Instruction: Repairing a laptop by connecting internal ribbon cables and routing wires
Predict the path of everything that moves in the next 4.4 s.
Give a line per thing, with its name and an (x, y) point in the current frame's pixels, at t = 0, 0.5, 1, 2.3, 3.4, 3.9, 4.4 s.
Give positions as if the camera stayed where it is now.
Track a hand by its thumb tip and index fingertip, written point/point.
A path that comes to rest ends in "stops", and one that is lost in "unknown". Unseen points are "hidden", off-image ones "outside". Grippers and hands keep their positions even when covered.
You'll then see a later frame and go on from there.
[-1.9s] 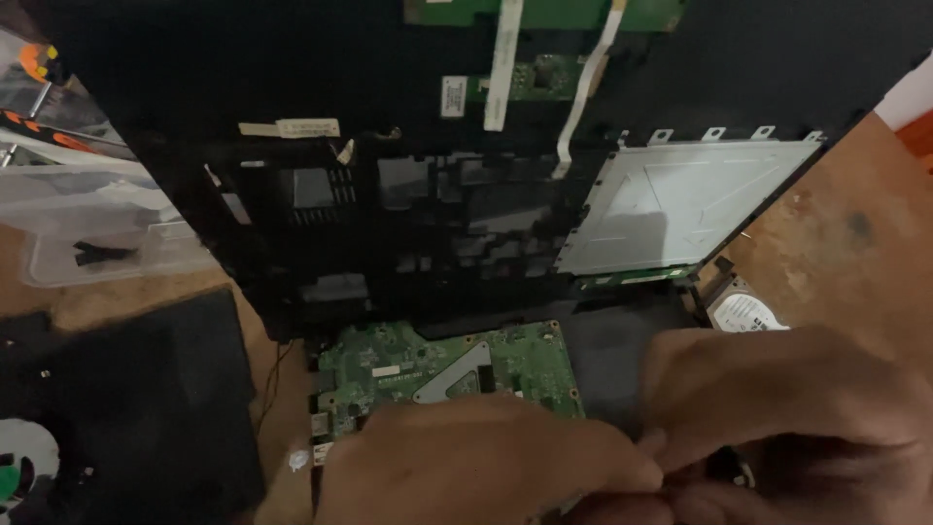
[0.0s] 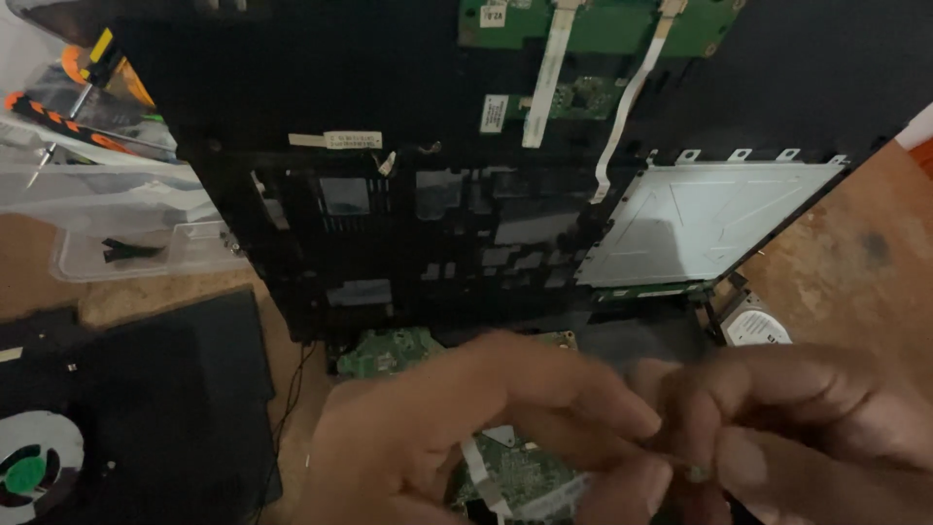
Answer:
short white ribbon cable: (532, 503) (497, 499) (506, 510) (711, 403) (548, 485) (548, 479) (510, 438)
right hand: (710, 427)/(684, 463) (731, 457)/(696, 463) (757, 491)/(702, 466) outside/(733, 486) (702, 462)/(673, 431) (687, 446)/(670, 423) (630, 403)/(619, 388)

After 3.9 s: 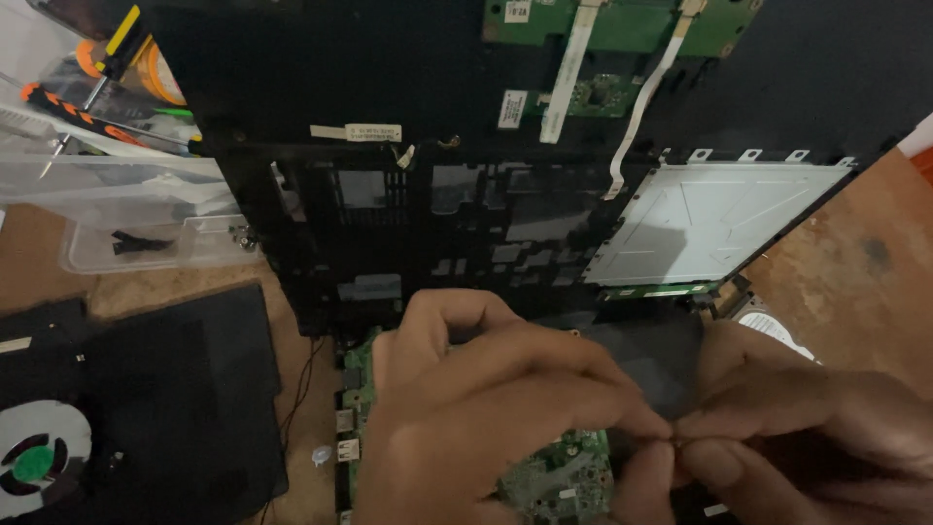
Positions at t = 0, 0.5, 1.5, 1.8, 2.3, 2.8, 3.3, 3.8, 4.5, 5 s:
short white ribbon cable: (561, 474) (522, 434) hidden hidden hidden (558, 334) (558, 333) (561, 334) (570, 330) (571, 328)
left hand: (662, 427)/(664, 410) (613, 401)/(624, 392) (576, 325)/(566, 352) (583, 314)/(582, 305) (592, 306)/(590, 297) (592, 310)/(591, 298) (590, 309)/(593, 301) (592, 309)/(590, 298) (595, 301)/(586, 314) (596, 302)/(588, 314)
right hand: (698, 443)/(681, 420) (640, 401)/(629, 386) (848, 251)/(833, 281) (728, 299)/(739, 222) (707, 303)/(737, 307) (709, 300)/(710, 301) (706, 298)/(690, 274) (704, 300)/(711, 306) (703, 296)/(738, 318) (703, 297)/(731, 314)

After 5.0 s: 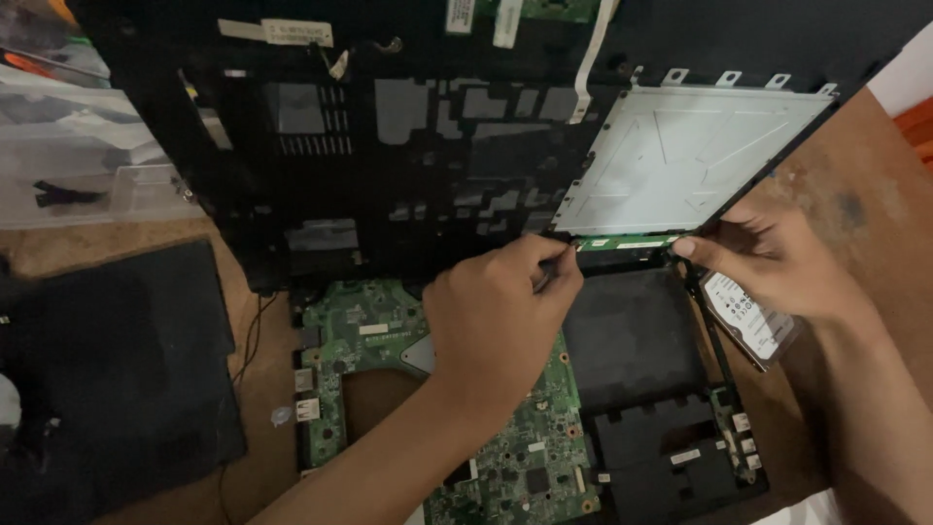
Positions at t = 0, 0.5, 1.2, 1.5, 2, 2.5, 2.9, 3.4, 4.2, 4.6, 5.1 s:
right hand: (680, 249)/(708, 266) (681, 253)/(695, 267) (681, 251)/(708, 270) (683, 252)/(707, 271) (686, 256)/(715, 272) (662, 269)/(717, 276) (615, 287)/(628, 281) (595, 312)/(587, 252) (592, 267)/(613, 267) (589, 252)/(605, 269) (591, 248)/(604, 266)

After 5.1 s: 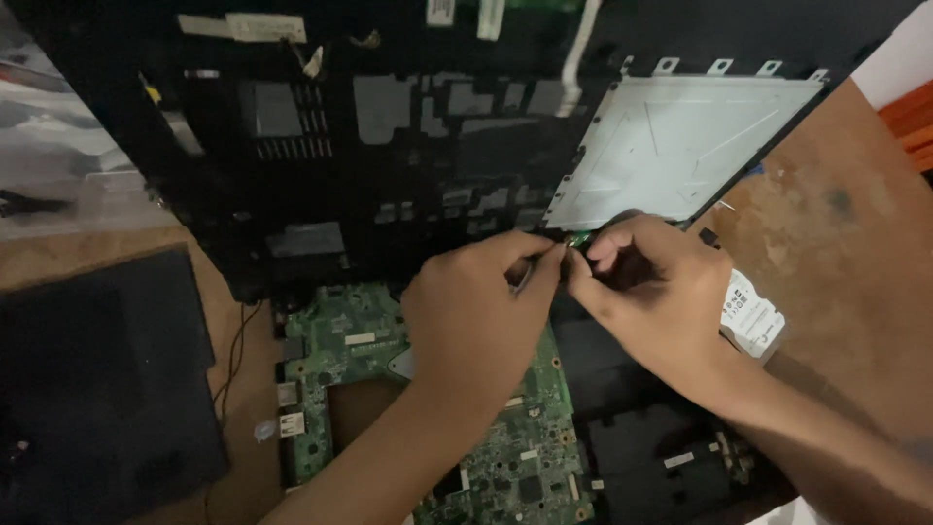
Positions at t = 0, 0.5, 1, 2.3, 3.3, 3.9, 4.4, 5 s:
short white ribbon cable: (525, 279) (634, 366) (596, 350) (579, 396) (590, 278) (589, 283) (589, 287) (705, 365)
left hand: (561, 246)/(555, 248) (715, 330)/(724, 332) (677, 310)/(686, 303) (653, 353)/(660, 329) (575, 283)/(560, 228) (565, 305)/(572, 284) (580, 279)/(565, 213) (437, 365)/(411, 317)
right hand: (581, 246)/(594, 264) (738, 345)/(730, 328) (694, 313)/(684, 303) (689, 366)/(668, 332) (676, 265)/(668, 280) (584, 310)/(587, 266) (631, 318)/(623, 266) (733, 301)/(720, 285)

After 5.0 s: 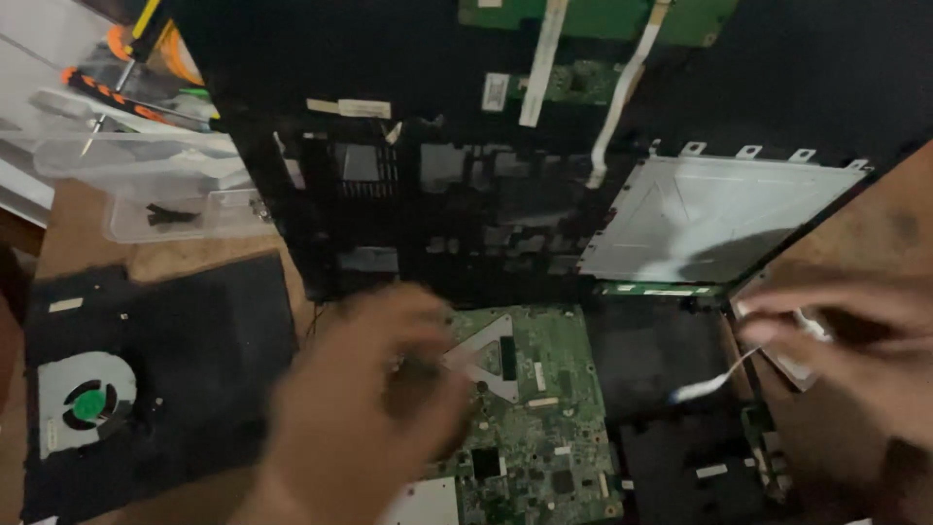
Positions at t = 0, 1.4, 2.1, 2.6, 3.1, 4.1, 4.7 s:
short white ribbon cable: (719, 381) (691, 245) (680, 222) (689, 221) (578, 271) (581, 244) (588, 254)
black laptop palmrest cover: (504, 178) (499, 121) (493, 102) (486, 103) (502, 117) stops
left hand: (464, 358)/(446, 318) (367, 225)/(323, 131) (370, 205)/(307, 217) (369, 204)/(317, 207) (574, 322)/(540, 254) (588, 264)/(575, 255) (594, 269)/(579, 264)
right hand: (747, 321)/(737, 306) (714, 196)/(715, 199) (702, 183)/(697, 180) (697, 184)/(697, 180) (626, 266)/(627, 249) (622, 283)/(627, 270) (626, 282)/(622, 280)

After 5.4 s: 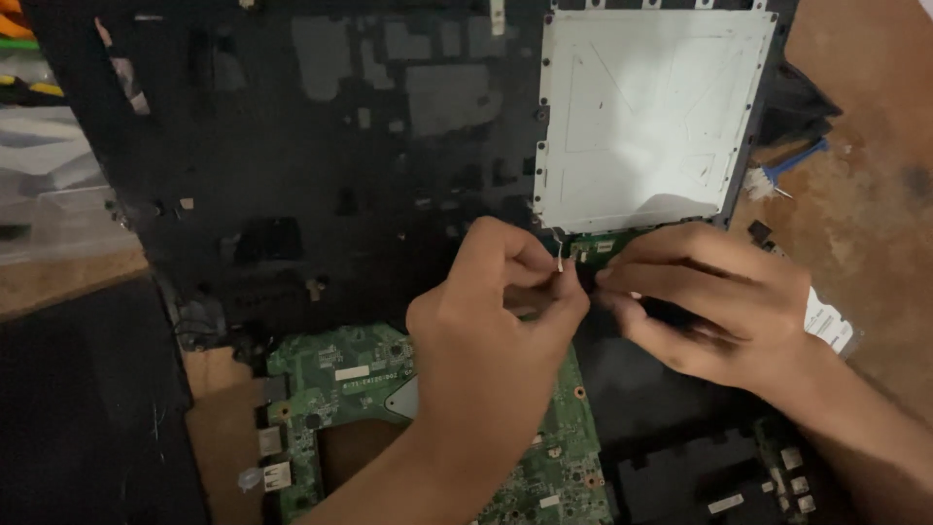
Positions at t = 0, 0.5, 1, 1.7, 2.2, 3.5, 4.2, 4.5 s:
short white ribbon cable: (560, 257) (562, 257) (555, 246) (605, 267) (610, 250) hidden (606, 249) (603, 247)
left hand: (570, 270)/(545, 276) (571, 268)/(546, 281) (565, 264)/(560, 246) (551, 257)/(551, 246) (550, 251)/(551, 242) (525, 239)/(513, 291) (542, 245)/(528, 274) (545, 237)/(518, 285)
right hand: (611, 288)/(602, 280) (613, 288)/(601, 275) (605, 287)/(589, 258) (611, 293)/(605, 273) (614, 273)/(608, 258) (606, 295)/(609, 270) (646, 290)/(612, 281) (634, 287)/(611, 278)

